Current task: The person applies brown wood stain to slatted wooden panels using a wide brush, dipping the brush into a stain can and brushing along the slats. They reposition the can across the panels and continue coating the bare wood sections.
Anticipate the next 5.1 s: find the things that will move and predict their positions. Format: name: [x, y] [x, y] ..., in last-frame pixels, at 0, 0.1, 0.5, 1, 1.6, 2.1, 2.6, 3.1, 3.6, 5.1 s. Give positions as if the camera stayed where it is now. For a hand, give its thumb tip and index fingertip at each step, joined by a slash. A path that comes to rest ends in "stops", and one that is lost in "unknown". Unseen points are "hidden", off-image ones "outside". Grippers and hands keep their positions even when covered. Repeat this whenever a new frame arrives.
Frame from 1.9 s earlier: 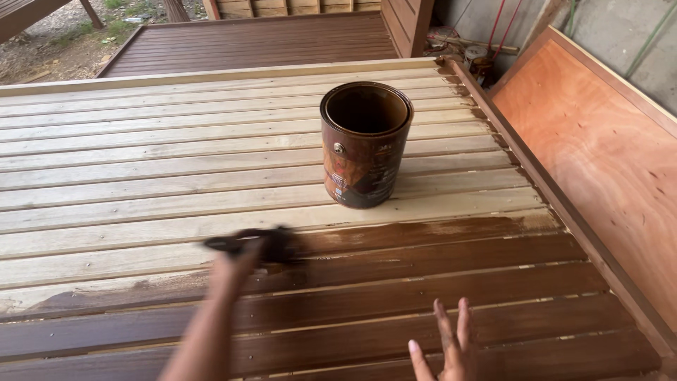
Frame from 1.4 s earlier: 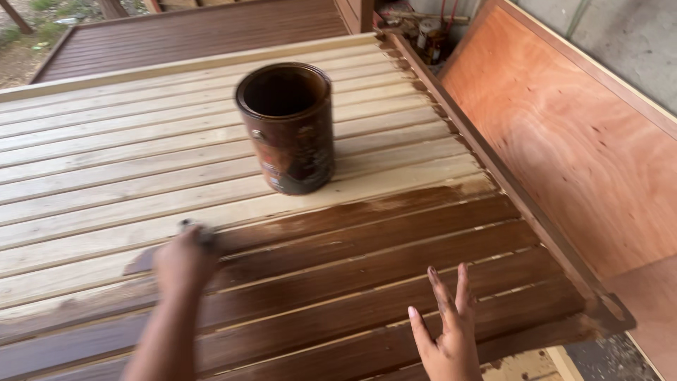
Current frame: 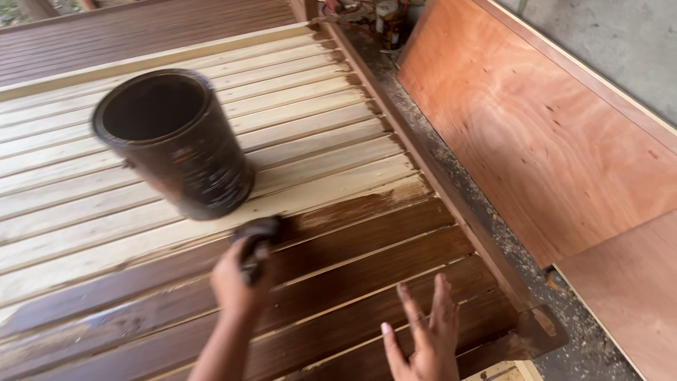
wide dark paintbrush: [255, 243] [311, 227] [372, 204] [385, 201] [278, 238] [411, 179] [309, 216] [254, 231] [405, 182] [367, 192]
left hand: [265, 248]/[257, 236] [318, 234]/[311, 221] [371, 215]/[369, 206] [385, 214]/[391, 199] [280, 240]/[290, 232] [416, 177]/[404, 157] [318, 218]/[317, 199] [267, 234]/[271, 212] [414, 191]/[413, 170] [381, 197]/[375, 175]
right hand: [384, 327]/[402, 285] [382, 330]/[397, 290] [382, 334]/[395, 295] [379, 333]/[391, 295] [378, 329]/[396, 289] [379, 328]/[391, 293] [378, 322]/[390, 282] [377, 323]/[390, 284] [374, 330]/[386, 292] [376, 329]/[383, 300]

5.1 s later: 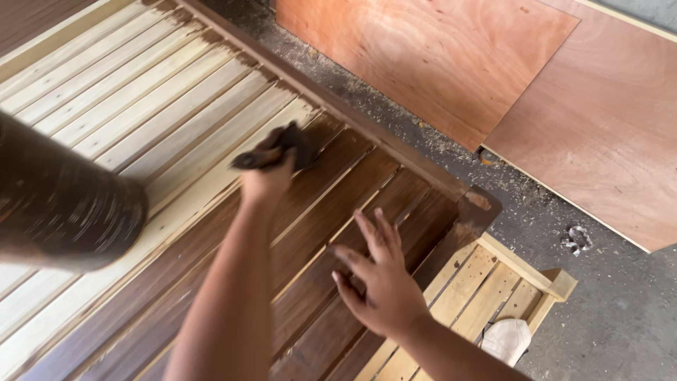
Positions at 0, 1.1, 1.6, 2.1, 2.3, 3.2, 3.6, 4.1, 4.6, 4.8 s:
wide dark paintbrush: [277, 151] [310, 124] [100, 315] [127, 317] [222, 226] [47, 365] [167, 292] [106, 338] outside outside
left hand: [293, 150]/[278, 130] [321, 125]/[312, 114] [114, 314]/[94, 293] [128, 329]/[133, 306] [216, 238]/[210, 216] [65, 368]/[63, 372] [161, 297]/[163, 291] [88, 340]/[90, 337] [51, 378]/outside [35, 376]/[35, 375]
right hand: [336, 277]/[331, 248] [332, 282]/[327, 250] [345, 260]/[340, 234] [305, 314]/[295, 275] [287, 336]/[278, 297] [265, 356]/[251, 318] [265, 356]/[252, 317] [260, 366]/[250, 326] [261, 368]/[249, 330] [258, 369]/[247, 332]

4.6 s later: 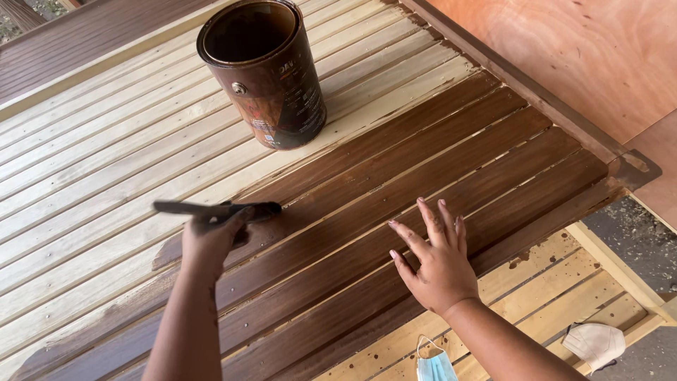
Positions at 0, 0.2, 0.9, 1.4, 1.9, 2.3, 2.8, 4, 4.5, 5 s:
wide dark paintbrush: [222, 212] [216, 217] [264, 192] [272, 196] [287, 190] [283, 200] [221, 248] [121, 324] [372, 169] [231, 253]
left hand: [241, 216]/[234, 220] [235, 210]/[228, 213] [277, 187]/[263, 200] [276, 185]/[265, 202] [286, 187]/[275, 201] [294, 190]/[278, 207] [225, 234]/[226, 240] [122, 315]/[126, 306] [375, 165]/[371, 159] [236, 243]/[234, 241]

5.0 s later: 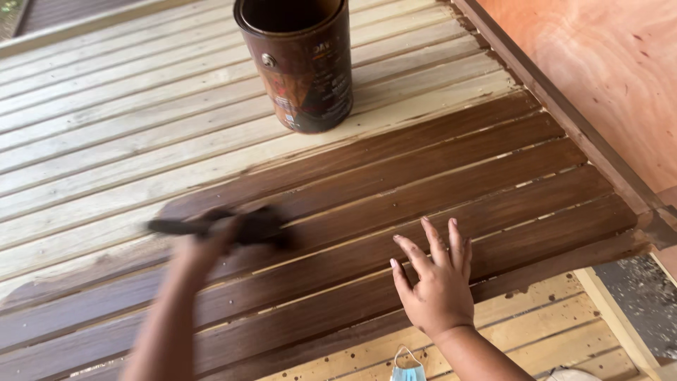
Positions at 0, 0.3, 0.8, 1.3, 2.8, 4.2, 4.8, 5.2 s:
wide dark paintbrush: [231, 228] [170, 203] [315, 150] [274, 163] [154, 292] [348, 264] [127, 193] [97, 249]
open can of brown wood stain: [298, 58] [298, 58] [298, 58] [298, 58] [309, 58] [328, 270] [274, 170] [217, 90]
left hand: [237, 219]/[236, 215] [171, 182]/[174, 190] [318, 146]/[301, 147] [279, 155]/[268, 164] [119, 305]/[127, 295] [348, 284]/[346, 272] [51, 240]/[75, 228] [52, 257]/[71, 254]
right hand: [394, 264]/[397, 239] [394, 264]/[397, 239] [395, 268]/[398, 242] [393, 269]/[397, 240] [310, 110]/[337, 81] [354, 354]/[374, 332] [284, 243]/[311, 212] [225, 127]/[250, 103]

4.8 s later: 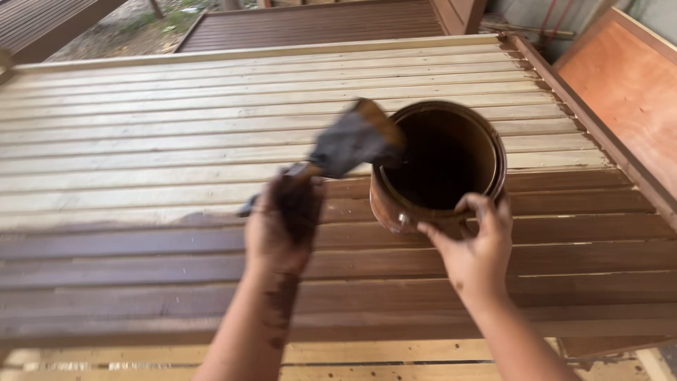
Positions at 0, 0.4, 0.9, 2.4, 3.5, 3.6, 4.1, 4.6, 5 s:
wide dark paintbrush: [328, 161] [239, 207] [253, 213] [231, 208] [163, 207] [126, 205] [360, 187] [147, 217] [338, 204]
open can of brown wood stain: [436, 169] [385, 113] [368, 119] [360, 118] stops
left hand: [275, 177]/[290, 174] [212, 202]/[222, 205] [250, 205]/[246, 200] [239, 197]/[239, 192] [181, 203]/[169, 189] [138, 197]/[135, 195] [359, 193]/[356, 191] [164, 215]/[168, 210] [347, 208]/[346, 194]
right hand: [423, 225]/[458, 204] [377, 139]/[406, 127] [366, 129]/[393, 105] [341, 291]/[355, 253] [338, 289]/[352, 251] [336, 289]/[350, 250] [337, 289]/[348, 256] [333, 286]/[342, 254] [334, 287]/[341, 255]

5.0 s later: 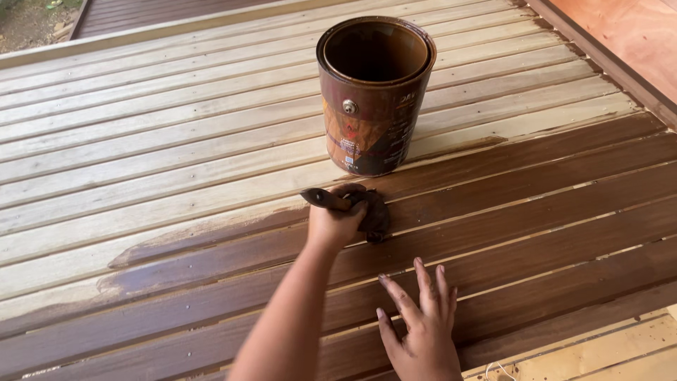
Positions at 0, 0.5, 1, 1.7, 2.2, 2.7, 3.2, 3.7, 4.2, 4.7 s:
wide dark paintbrush: [351, 205] [325, 218] [332, 217] [357, 207] [175, 259] [248, 244] [387, 204] [125, 261] [198, 251] [171, 250]
left hand: [364, 208]/[358, 191] [343, 218]/[336, 201] [345, 219]/[339, 201] [371, 213]/[363, 194] [192, 260]/[182, 244] [239, 250]/[248, 244] [401, 199]/[394, 186] [137, 260]/[124, 242] [180, 252]/[190, 250] [182, 252]/[167, 240]
right hand: [381, 312]/[381, 274] [380, 313]/[382, 278] [379, 314]/[380, 280] [380, 313]/[382, 286] [389, 305]/[390, 280] [388, 302]/[389, 277] [388, 299]/[397, 265] [346, 292]/[363, 255] [259, 343]/[269, 306] [264, 344]/[268, 309]

